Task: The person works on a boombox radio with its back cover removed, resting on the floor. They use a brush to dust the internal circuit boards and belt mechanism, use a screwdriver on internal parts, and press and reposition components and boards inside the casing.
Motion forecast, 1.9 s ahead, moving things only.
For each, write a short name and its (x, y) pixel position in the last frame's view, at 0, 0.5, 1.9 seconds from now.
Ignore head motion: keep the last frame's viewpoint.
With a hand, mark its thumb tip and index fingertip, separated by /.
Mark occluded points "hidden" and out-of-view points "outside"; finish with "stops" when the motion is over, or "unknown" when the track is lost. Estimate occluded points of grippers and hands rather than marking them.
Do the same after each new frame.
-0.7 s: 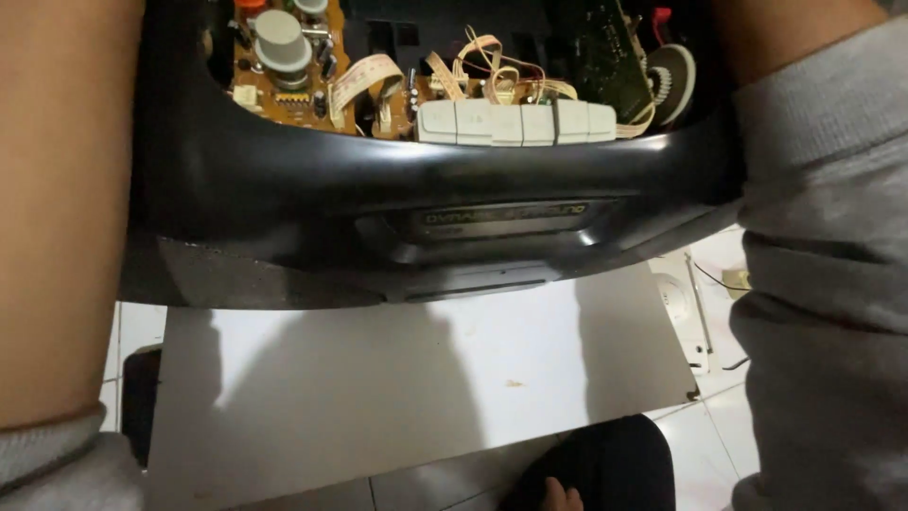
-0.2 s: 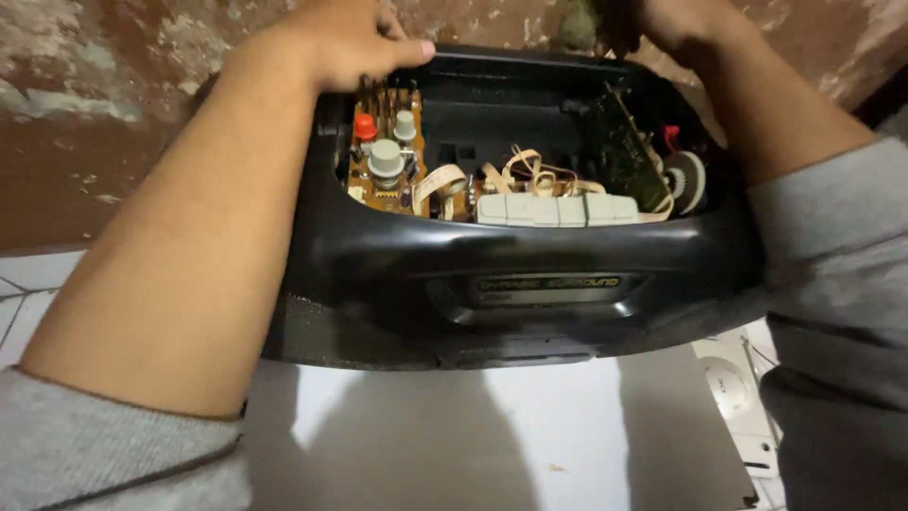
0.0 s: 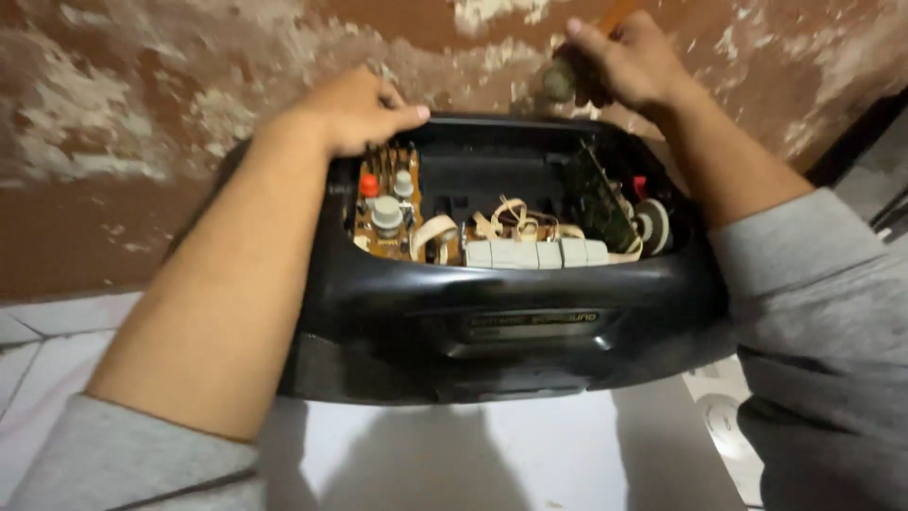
paintbrush with orange wooden handle: (592, 43) (563, 3) (476, 124)
left hand: (419, 119)/(399, 123) (412, 118)/(395, 125) (401, 107)/(388, 128)
right hand: (575, 30)/(573, 65) (517, 35)/(512, 53) (471, 158)/(476, 145)

